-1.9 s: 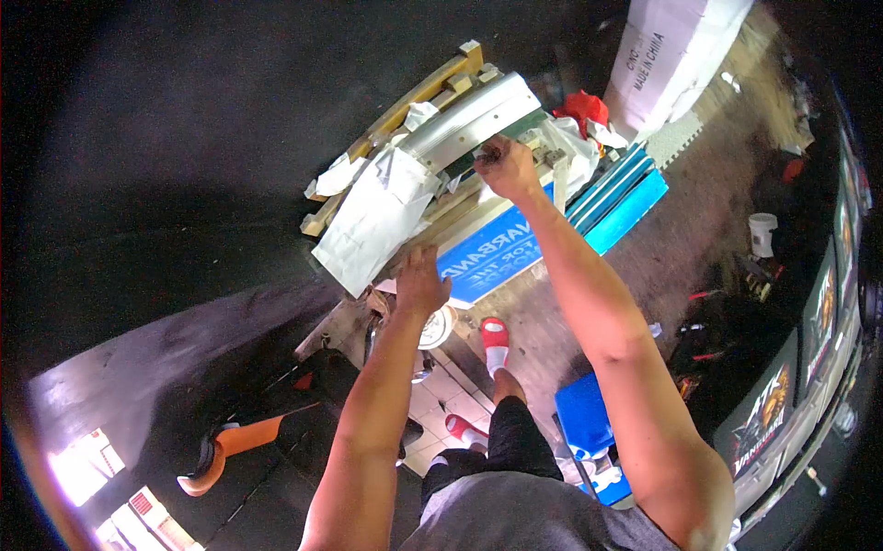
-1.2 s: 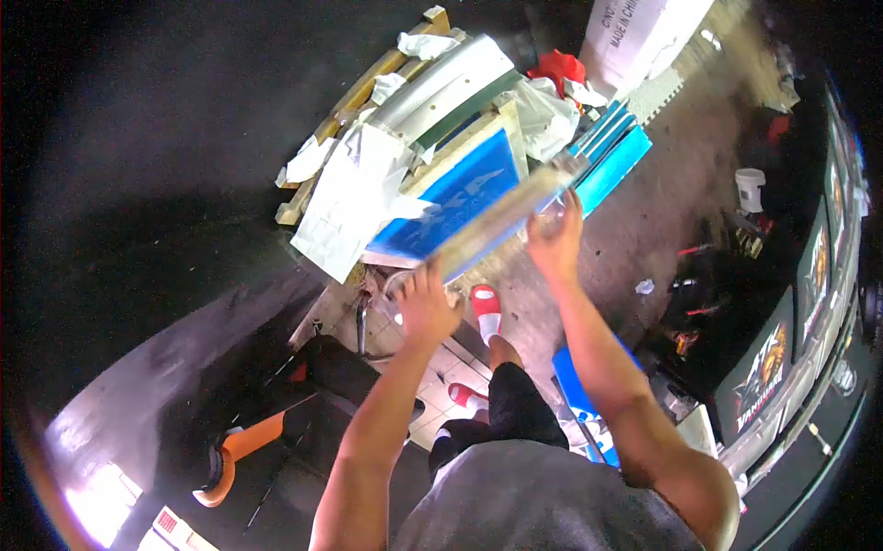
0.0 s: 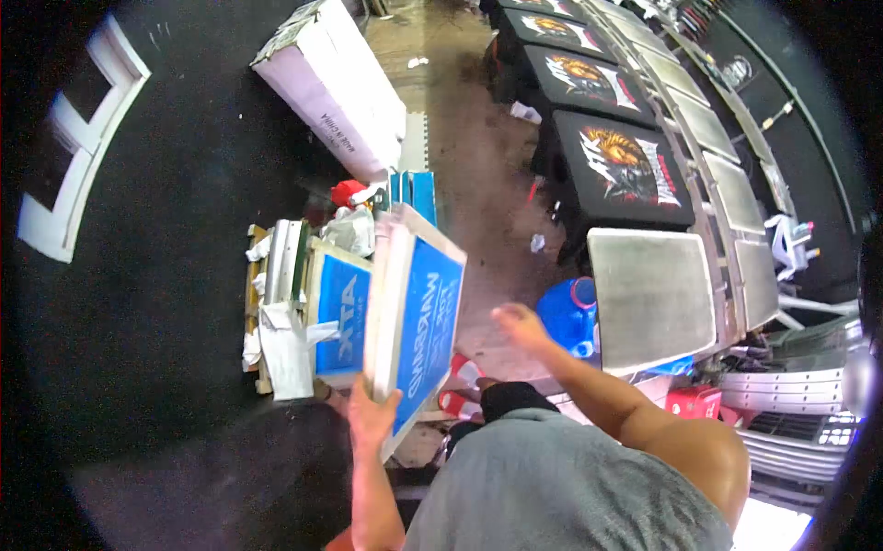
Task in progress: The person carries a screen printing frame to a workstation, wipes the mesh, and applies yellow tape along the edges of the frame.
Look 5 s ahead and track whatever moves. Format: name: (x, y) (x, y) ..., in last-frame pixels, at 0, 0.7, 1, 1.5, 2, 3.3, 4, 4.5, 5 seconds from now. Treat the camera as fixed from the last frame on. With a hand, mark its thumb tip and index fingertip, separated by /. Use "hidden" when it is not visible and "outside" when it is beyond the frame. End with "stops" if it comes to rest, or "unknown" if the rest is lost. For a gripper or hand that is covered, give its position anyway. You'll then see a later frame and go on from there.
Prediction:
wooden screen printing frame with blue WARBAND FOR THE HORDE mesh: (417, 320) (398, 331) (505, 298) (664, 351) (636, 382) (657, 374) stops
left hand: (398, 391)/(366, 371) (319, 539)/(278, 495) (271, 408)/(278, 378) (519, 254)/(509, 251) (574, 240)/(561, 242) (633, 255)/(621, 251) (605, 253)/(606, 258) (602, 276)/(592, 278) (595, 287)/(585, 280)
right hand: (494, 308)/(499, 305) (583, 225)/(555, 234) (682, 265)/(659, 284) (740, 422)/(712, 422) (662, 506)/(638, 502) (631, 503)/(612, 492) (664, 497)/(651, 486) (682, 484)/(676, 475) (687, 481)/(678, 478)

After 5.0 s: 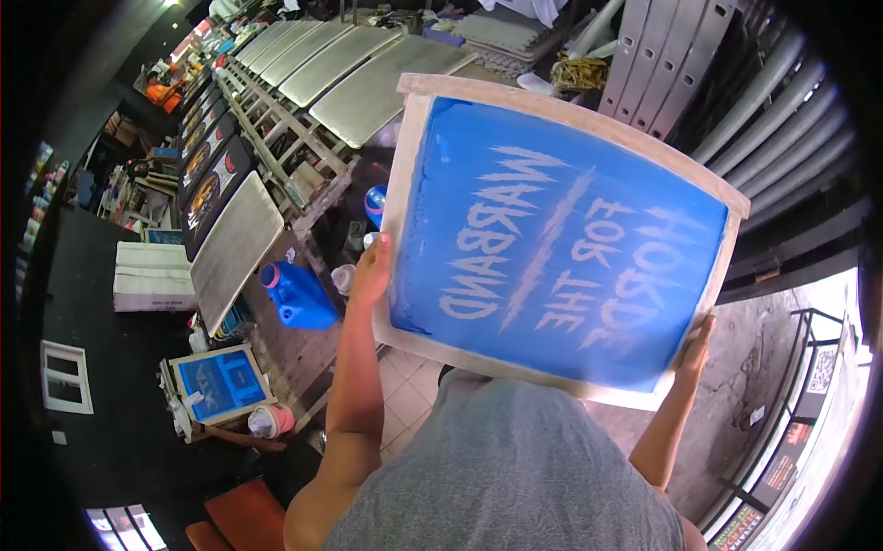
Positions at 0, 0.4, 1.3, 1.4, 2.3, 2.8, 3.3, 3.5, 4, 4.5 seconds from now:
wooden screen printing frame with blue WARBAND FOR THE HORDE mesh: (555, 242) (560, 244) (566, 247) (564, 239) (335, 56) (386, 69) (358, 64) (372, 54) (374, 71) (370, 70)
left hand: (382, 230)/(384, 234) (392, 224)/(396, 235) (392, 226)/(397, 232) (391, 223)/(395, 231) (212, 173)/(218, 179) (281, 128)/(290, 146) (278, 110)/(289, 137) (306, 96)/(315, 128) (328, 119)/(338, 146) (344, 122)/(359, 145)
right hand: (712, 313)/(699, 318) (714, 317)/(695, 322) (711, 311)/(691, 321) (712, 310)/(694, 309) outside (458, 33)/(475, 52) (434, 21)/(440, 38) (427, 13)/(434, 30) (422, 19)/(426, 34) (401, 13)/(405, 28)

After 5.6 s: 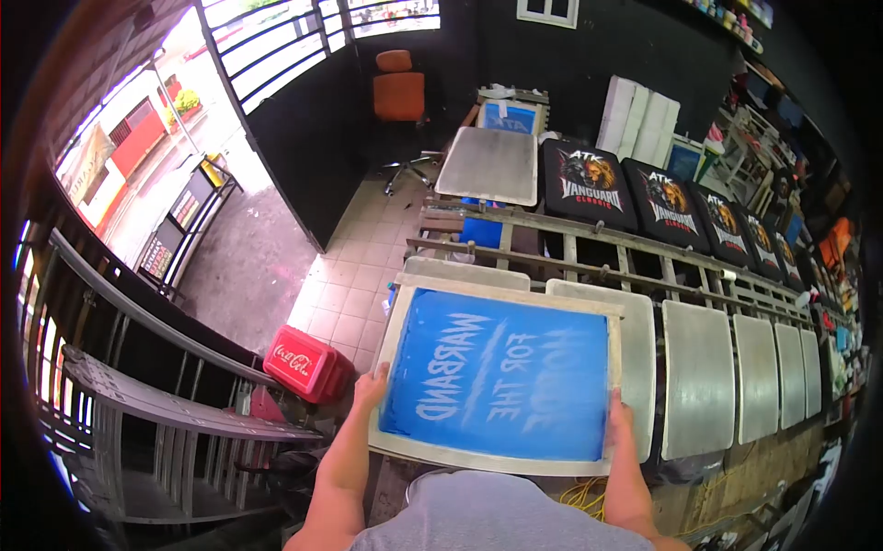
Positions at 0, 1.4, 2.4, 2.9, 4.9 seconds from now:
wooden screen printing frame with blue WARBAND FOR THE HORDE mesh: (497, 377) (499, 376) (503, 377) (506, 374) (525, 376)
left hand: (386, 360)/(373, 373) (396, 353)/(377, 356) (493, 434)/(501, 406) (479, 294)/(473, 291) (475, 336)/(482, 329)
right hand: (619, 385)/(609, 405) (609, 379)/(612, 397) (637, 351)/(649, 343) (608, 390)/(621, 378) outside

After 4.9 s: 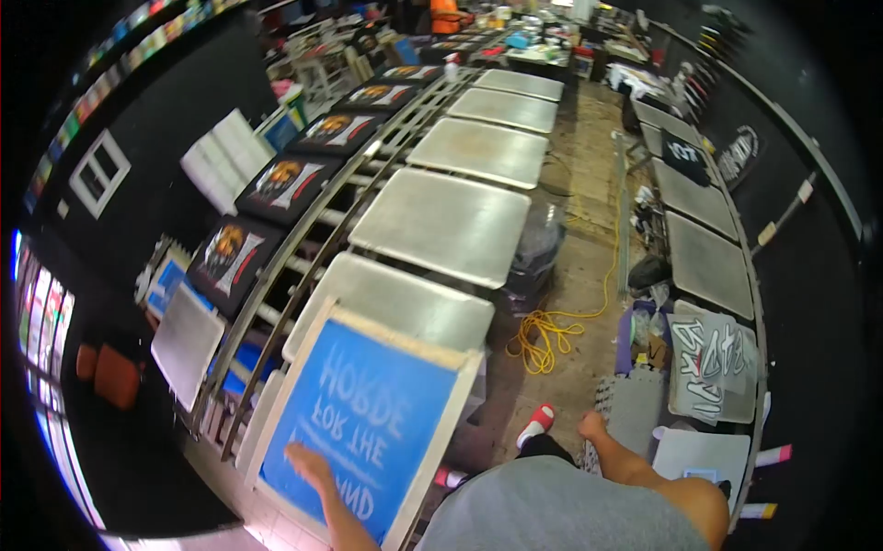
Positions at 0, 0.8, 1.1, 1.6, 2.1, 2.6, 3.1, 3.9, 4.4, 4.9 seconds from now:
left hand: (299, 452)/(295, 443) (546, 300)/(547, 291) (557, 253)/(555, 253) (585, 185)/(583, 184) (558, 200)/(553, 203) (566, 127)/(562, 132) (577, 99)/(577, 103) (560, 98)/(559, 100) (569, 84)/(570, 87) (594, 80)/(596, 83)
right hand: (579, 420)/(581, 419) (615, 338)/(612, 337) (636, 280)/(632, 283) (645, 236)/(641, 237) (654, 156)/(651, 156) (628, 154)/(628, 156) (621, 135)/(622, 138) (578, 52)/(578, 53) (548, 43)/(546, 42) (541, 34)/(541, 36)

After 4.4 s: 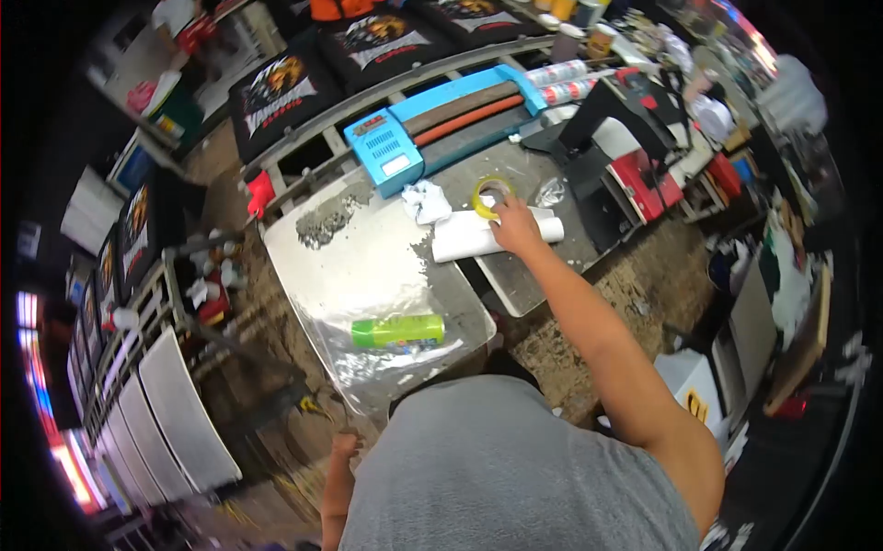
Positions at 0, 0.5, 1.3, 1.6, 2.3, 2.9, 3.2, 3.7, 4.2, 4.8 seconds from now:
roll of yellow tape: (493, 197) (501, 173) (372, 532) outside outside outside outside outside outside outside
left hand: (360, 433)/(362, 433) (447, 473)/(451, 474) outside outside outside outside outside outside outside unknown
right hand: (493, 223)/(496, 211) (495, 166)/(497, 170) outside/(353, 546) outside outside outside outside outside outside unknown

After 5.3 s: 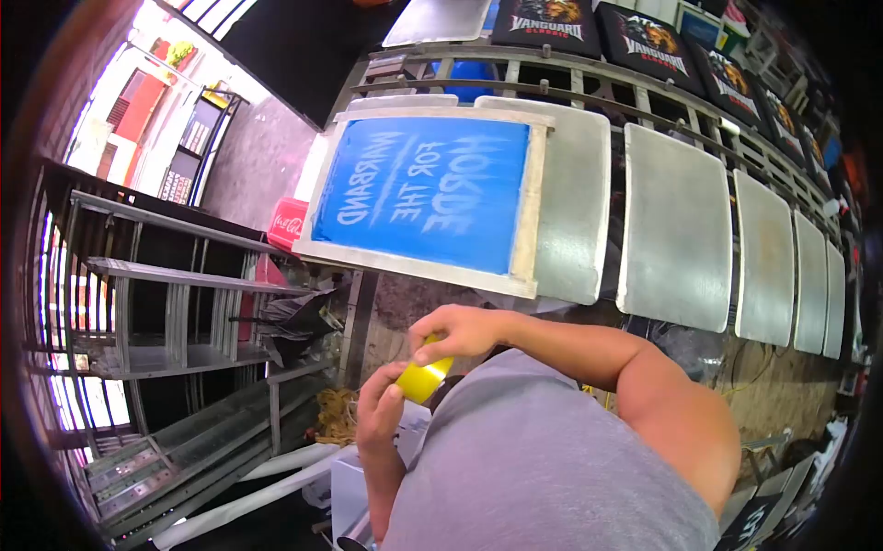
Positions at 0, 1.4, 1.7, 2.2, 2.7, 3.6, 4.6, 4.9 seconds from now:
roll of yellow tape: (425, 372) (351, 280) (341, 272) (335, 268) (335, 264) (341, 272) (550, 297) (580, 296)
left hand: (395, 384)/(408, 369) (338, 273)/(353, 276) (324, 260)/(346, 260) (323, 254)/(342, 255) (326, 260)/(345, 252) (330, 269)/(349, 258) (538, 305)/(551, 289) (569, 305)/(581, 292)
right hand: (419, 361)/(423, 358) (353, 276)/(362, 275) (357, 263)/(360, 265) (359, 257)/(354, 263) (358, 259)/(357, 263) (342, 267)/(360, 269) (563, 306)/(561, 296) (591, 309)/(593, 302)

